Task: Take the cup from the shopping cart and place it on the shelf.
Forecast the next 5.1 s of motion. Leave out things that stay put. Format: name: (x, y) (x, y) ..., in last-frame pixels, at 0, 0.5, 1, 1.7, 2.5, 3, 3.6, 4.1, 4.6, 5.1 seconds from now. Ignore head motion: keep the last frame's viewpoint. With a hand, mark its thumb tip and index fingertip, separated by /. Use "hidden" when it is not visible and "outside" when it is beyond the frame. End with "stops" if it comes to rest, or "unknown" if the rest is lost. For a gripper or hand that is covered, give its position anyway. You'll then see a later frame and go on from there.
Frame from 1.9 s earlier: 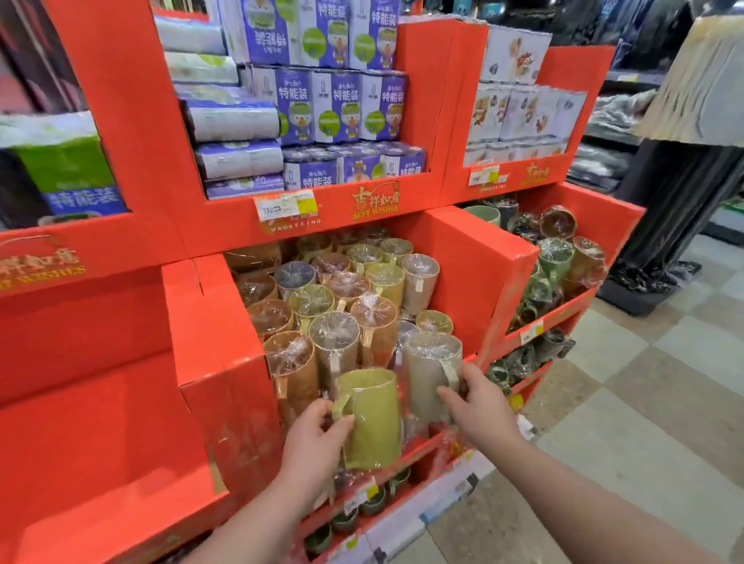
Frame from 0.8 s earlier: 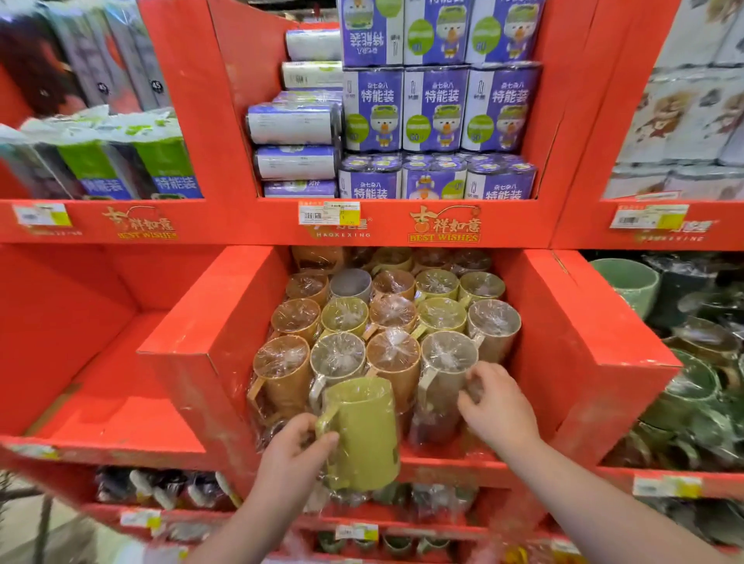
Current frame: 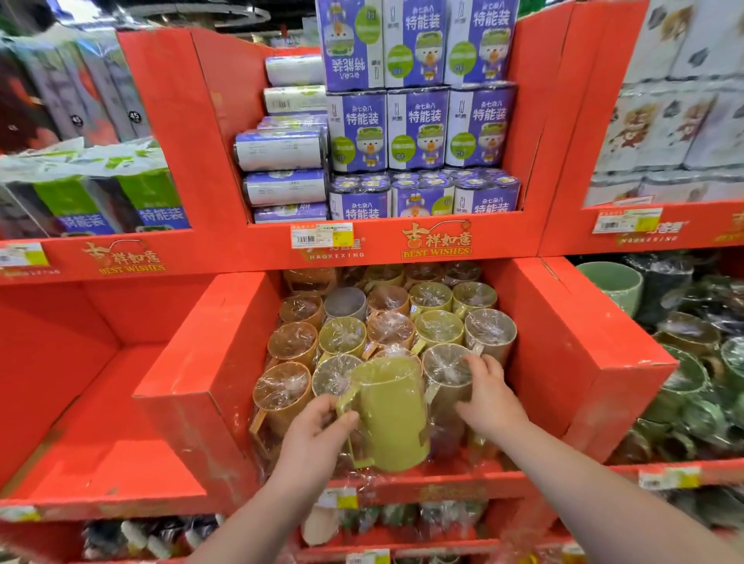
yellow-green wrapped mug: (389, 413) (465, 401) (512, 406) (499, 406) (517, 373) (519, 390) (519, 390) hidden hidden hidden
left hand: (351, 412)/(356, 417) (435, 387)/(429, 392) (460, 390)/(455, 344) (452, 385)/(455, 349) (442, 391)/(442, 347) (368, 454)/(359, 430) outside/(217, 539) outside outside outside
right hand: (459, 400)/(461, 353) (451, 391)/(459, 328) (507, 401)/(498, 322) (521, 382)/(493, 332) (485, 389)/(469, 344) (402, 434)/(392, 416) (277, 526)/(267, 496) outside outside outside

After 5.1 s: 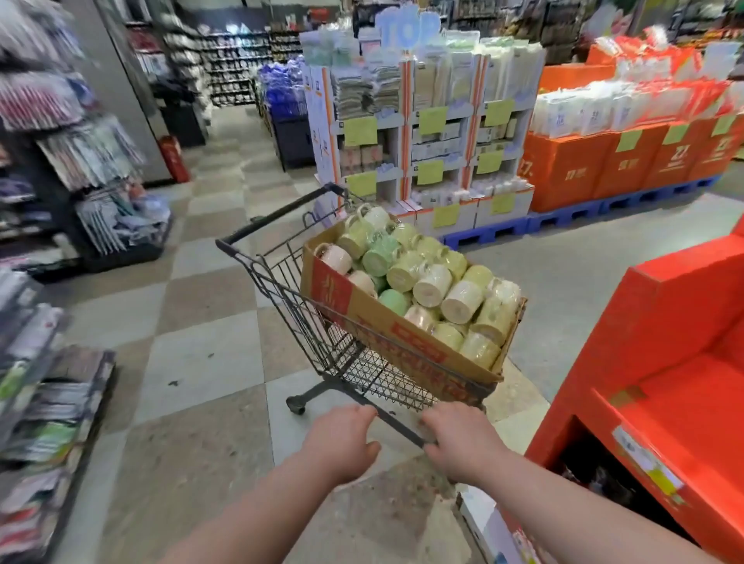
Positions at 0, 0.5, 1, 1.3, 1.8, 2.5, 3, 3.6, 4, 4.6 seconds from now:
cream white wrapped mug: (432, 285) (432, 285) (432, 285) (432, 285) (432, 285) (432, 285) (432, 285) (434, 290) (432, 285) (446, 298)
left hand: (380, 435)/(374, 406) (415, 352)/(410, 336) (442, 327)/(439, 317) (430, 300)/(433, 291) (416, 302)/(418, 297) (433, 275)/(433, 272) (430, 260)/(421, 256) (438, 265)/(426, 266) (431, 262)/(422, 265) (441, 275)/(436, 274)
right hand: (430, 434)/(423, 420) (463, 351)/(456, 347) (485, 335)/(477, 327) (481, 319)/(477, 311) (474, 330)/(481, 330) (488, 295)/(503, 303) (497, 309)/(505, 309) (491, 307)/(500, 314) (493, 301)/(495, 303) (492, 310)/(494, 314)

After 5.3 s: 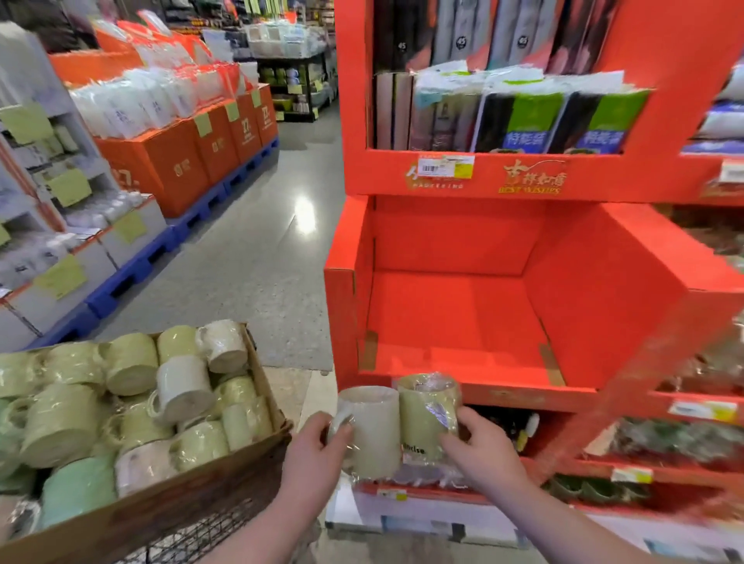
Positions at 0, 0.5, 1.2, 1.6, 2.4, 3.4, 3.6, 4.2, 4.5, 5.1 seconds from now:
cream white wrapped mug: (370, 431) (440, 421) (437, 315) (427, 298) (409, 268) stops
olive mug with black lettering: (427, 417) (502, 405) (484, 304) (469, 296) (443, 276) (438, 267) (437, 267) (435, 268) (434, 267) (441, 266)
left hand: (348, 423)/(338, 439) (425, 414)/(418, 425) (422, 314)/(418, 317) (410, 308)/(412, 302) (392, 280)/(396, 275) (432, 339)/(412, 315) (431, 348)/(411, 315) (430, 349)/(409, 317) (429, 349)/(408, 318) (435, 333)/(418, 319)
right hand: (441, 436)/(433, 424) (517, 425)/(518, 420) (494, 326)/(492, 316) (473, 317)/(476, 315) (440, 301)/(444, 296) (445, 288)/(452, 274) (439, 283)/(444, 258) (446, 277)/(443, 251) (444, 276)/(440, 252) (457, 301)/(449, 291)

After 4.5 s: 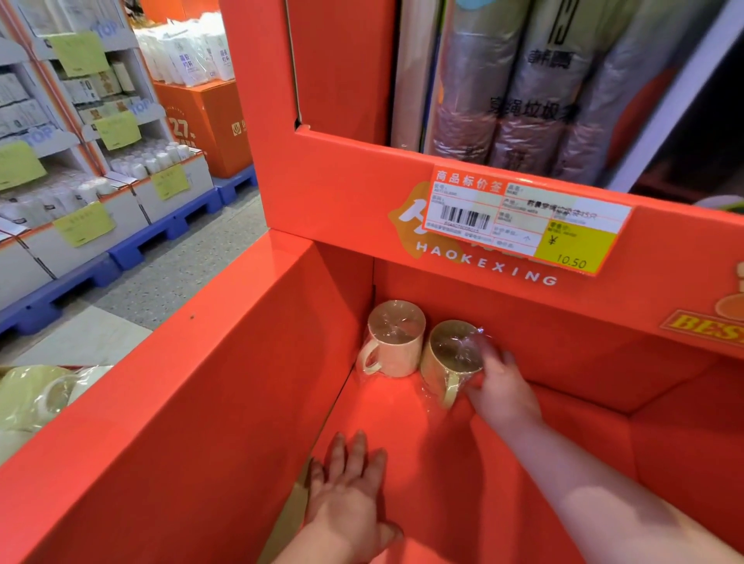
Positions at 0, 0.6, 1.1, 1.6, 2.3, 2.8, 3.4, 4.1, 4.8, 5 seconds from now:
white wrapped mug: outside outside outside outside outside outside outside outside (4, 484) outside
left hand: (395, 528)/(382, 439) (398, 536)/(383, 474) outside/(352, 563) outside unknown
right hand: (466, 381)/(472, 332) (467, 473)/(459, 434) outside/(430, 543) outside outside outside outside outside outside outside

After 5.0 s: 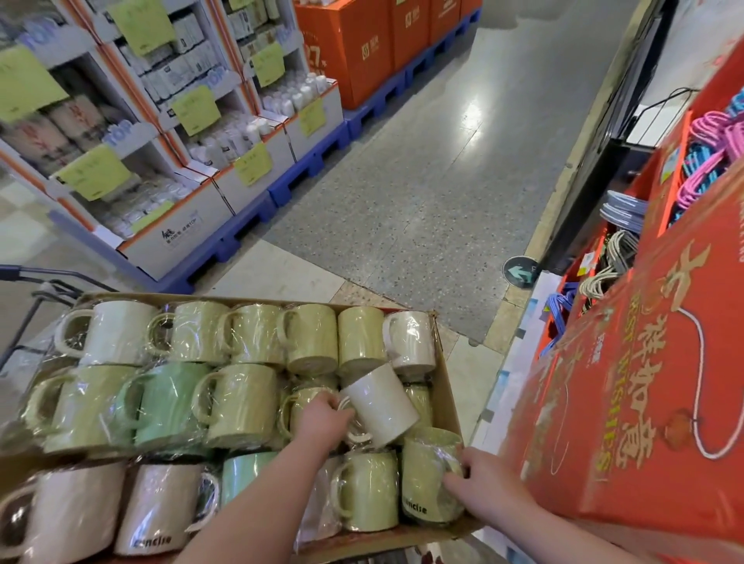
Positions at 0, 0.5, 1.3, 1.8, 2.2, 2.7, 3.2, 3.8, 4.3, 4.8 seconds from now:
white wrapped mug: (380, 405) (342, 430) outside outside outside outside outside outside outside outside
olive mug with black lettering: (431, 473) (432, 474) outside outside outside outside outside outside stops
left hand: (347, 414)/(343, 410) (316, 438)/(308, 427) outside outside outside outside outside outside outside outside
right hand: (445, 471)/(456, 479) (441, 468)/(452, 478) outside outside outside outside outside outside outside outside

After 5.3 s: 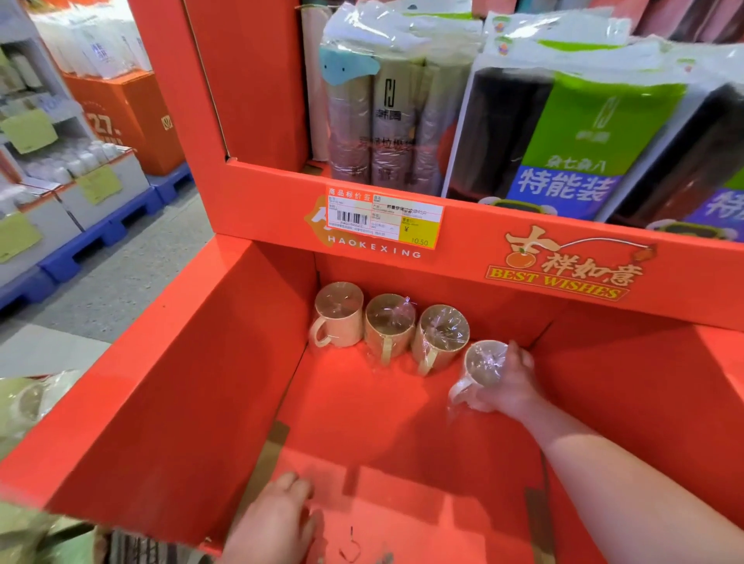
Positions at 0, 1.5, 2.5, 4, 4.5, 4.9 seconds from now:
white wrapped mug: (485, 374) (486, 347) (486, 347) hidden hidden hidden
left hand: (332, 500)/(326, 468) (307, 524)/(304, 484) outside outside outside outside
right hand: (466, 393)/(512, 339) (428, 448)/(422, 416) outside outside outside outside/(35, 532)

